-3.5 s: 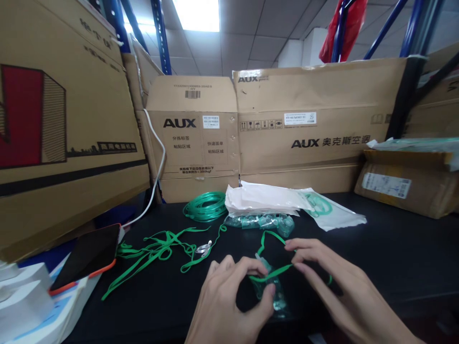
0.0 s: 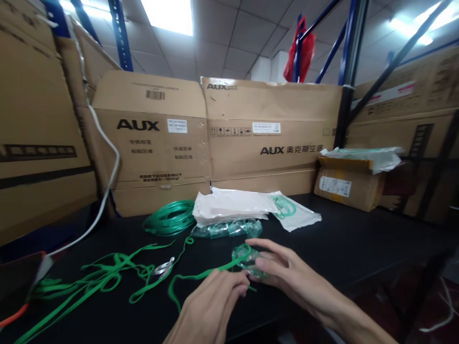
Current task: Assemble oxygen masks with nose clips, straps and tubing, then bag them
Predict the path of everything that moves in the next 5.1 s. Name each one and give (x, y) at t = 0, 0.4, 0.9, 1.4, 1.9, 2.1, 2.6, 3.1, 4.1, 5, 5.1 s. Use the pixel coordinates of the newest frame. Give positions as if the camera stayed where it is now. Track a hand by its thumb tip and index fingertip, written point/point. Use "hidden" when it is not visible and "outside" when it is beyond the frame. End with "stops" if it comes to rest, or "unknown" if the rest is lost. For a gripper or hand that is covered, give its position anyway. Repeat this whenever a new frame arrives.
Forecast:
clear green oxygen mask: (251, 262) (255, 266) (249, 266) (247, 275) (246, 276) (241, 277) (234, 272) (234, 273) (245, 291) (242, 282) (246, 288)
green elastic strap: (214, 271) (228, 263) (235, 284) (240, 289) (242, 297) (242, 305) (239, 292) (241, 293) (229, 301) (220, 313) (217, 316)
left hand: (231, 290)/(251, 292) (231, 278)/(241, 279) (234, 283)/(240, 285) (235, 283)/(242, 286) (236, 291)/(243, 297) (238, 298)/(247, 304) (235, 292)/(246, 286) (240, 297)/(248, 291) (238, 308)/(243, 290) (236, 293)/(224, 281) (241, 293)/(227, 283)
right hand: (256, 261)/(246, 244) (251, 290)/(243, 256) (248, 285)/(257, 286) (245, 293)/(240, 288) (243, 299)/(237, 289) (242, 297)/(233, 287) (245, 295)/(238, 289) (248, 287)/(243, 299) (255, 281)/(248, 290) (268, 297)/(233, 281) (268, 298)/(228, 288)

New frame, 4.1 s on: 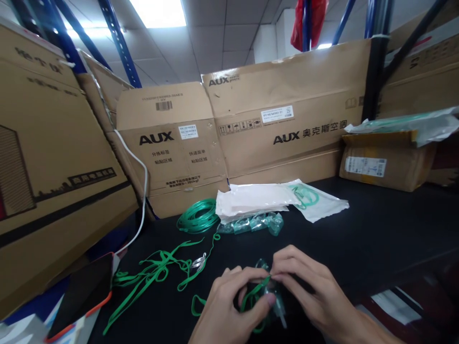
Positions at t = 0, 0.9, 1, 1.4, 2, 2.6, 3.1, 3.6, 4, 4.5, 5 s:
clear green oxygen mask: (270, 285) (267, 278) (271, 283) (287, 255) (282, 262) (282, 261) (282, 261) (282, 261) (282, 261) (282, 261) (322, 236)
green elastic strap: (257, 290) (250, 300) (248, 302) (247, 258) (252, 257) (252, 257) (252, 257) (252, 257) (252, 257) (252, 257) (292, 241)
coil of green tubing: (199, 214) (199, 214) (199, 214) (199, 214) (199, 214) (199, 214) (199, 214) (196, 215) (184, 204) (168, 164) (276, 288)
left hand: (266, 295)/(269, 280) (262, 284)/(250, 273) (266, 285)/(254, 275) (224, 266)/(225, 269) (184, 263)/(192, 260) (205, 276)/(209, 253) (211, 215)/(209, 209) (202, 205)/(199, 202) (189, 191)/(187, 190) (165, 152)/(168, 163) (267, 292)/(269, 284)
right hand: (279, 274)/(273, 284) (294, 287)/(258, 275) (293, 288)/(254, 282) (285, 264)/(276, 238) (282, 271)/(277, 251) (281, 271)/(276, 249) (279, 271)/(277, 245) (279, 269)/(277, 247) (280, 270)/(278, 247) (280, 270)/(277, 246) (318, 245)/(310, 224)

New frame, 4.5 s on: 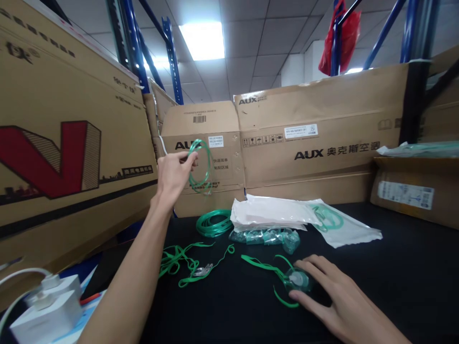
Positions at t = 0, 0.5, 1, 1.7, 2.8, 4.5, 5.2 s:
clear green oxygen mask: (297, 280) (346, 263) (346, 263) (346, 263) (346, 263) (344, 270) (356, 254)
green elastic strap: (265, 266) (309, 258) (310, 255) (310, 255) (310, 255) (310, 255) (314, 242)
coil of green tubing: (199, 164) (288, 298) (266, 302) (277, 300) (252, 291) hidden (251, 286)
left hand: (197, 154)/(198, 164) (278, 306)/(281, 298) (234, 276)/(252, 265) (224, 273)/(244, 275) (262, 316)/(270, 311) unknown
right hand: (293, 291)/(292, 264) (341, 272)/(332, 248) (340, 262)/(326, 234) (269, 252)/(271, 259) (295, 336)/(270, 289) (343, 279)/(328, 256) (354, 265)/(329, 245)

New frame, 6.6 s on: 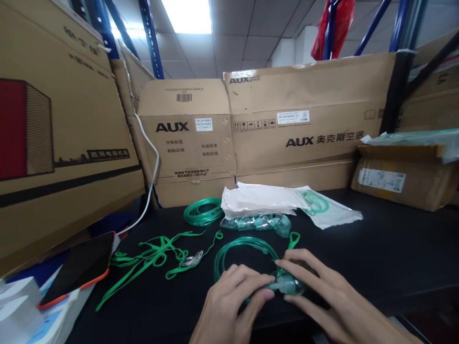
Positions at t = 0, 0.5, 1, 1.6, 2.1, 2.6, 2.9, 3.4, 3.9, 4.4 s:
clear green oxygen mask: (290, 282) (293, 286) (294, 286) (292, 287) (292, 287) (291, 292) (291, 292) (290, 289) (289, 288) (289, 291)
green elastic strap: (293, 241) (312, 248) (316, 253) (314, 254) (318, 255) (310, 255) (309, 255) (307, 254) (313, 253) (307, 251)
left hand: (267, 290)/(276, 283) (266, 291)/(276, 285) (265, 288)/(272, 278) (261, 289)/(270, 287) (261, 288)/(269, 286) (257, 285)/(269, 290) (255, 287)/(268, 293) (257, 286)/(267, 291) (260, 287)/(268, 288) (261, 291)/(272, 297)
right hand: (293, 293)/(275, 265) (293, 296)/(280, 280) (290, 300)/(282, 273) (291, 309)/(279, 268) (300, 298)/(279, 273) (290, 315)/(277, 272) (289, 313)/(276, 281) (289, 304)/(274, 273) (290, 307)/(280, 273) (293, 304)/(278, 278)

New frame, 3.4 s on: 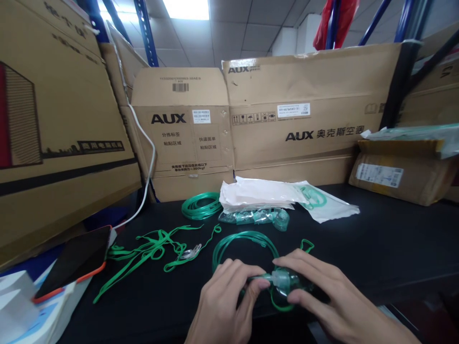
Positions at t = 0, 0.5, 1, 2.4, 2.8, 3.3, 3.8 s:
clear green oxygen mask: (288, 281) (287, 280) (287, 283) (288, 276) (287, 276) (290, 275) (287, 271)
green elastic strap: (306, 247) (313, 246) (307, 244) (303, 245) (304, 241) (298, 242) (300, 238)
left hand: (255, 278)/(265, 282) (258, 278)/(266, 280) (259, 282)/(270, 289) (260, 276)/(269, 276) (259, 274)/(271, 276) (254, 274)/(269, 272) (262, 270)/(273, 274)
right hand: (287, 295)/(272, 265) (287, 298)/(278, 265) (291, 295)/(276, 270) (282, 290)/(273, 271) (281, 291)/(271, 269) (282, 284)/(273, 273) (283, 282)/(275, 265)

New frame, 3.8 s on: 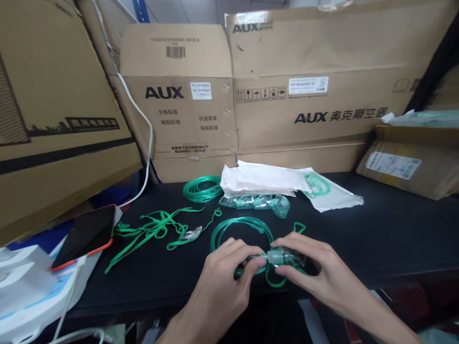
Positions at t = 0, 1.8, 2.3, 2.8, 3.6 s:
clear green oxygen mask: (283, 258) hidden hidden (277, 244) (294, 242)
green elastic strap: (298, 228) hidden hidden (274, 218) (285, 220)
coil of green tubing: (242, 241) hidden hidden (240, 230) (251, 256)

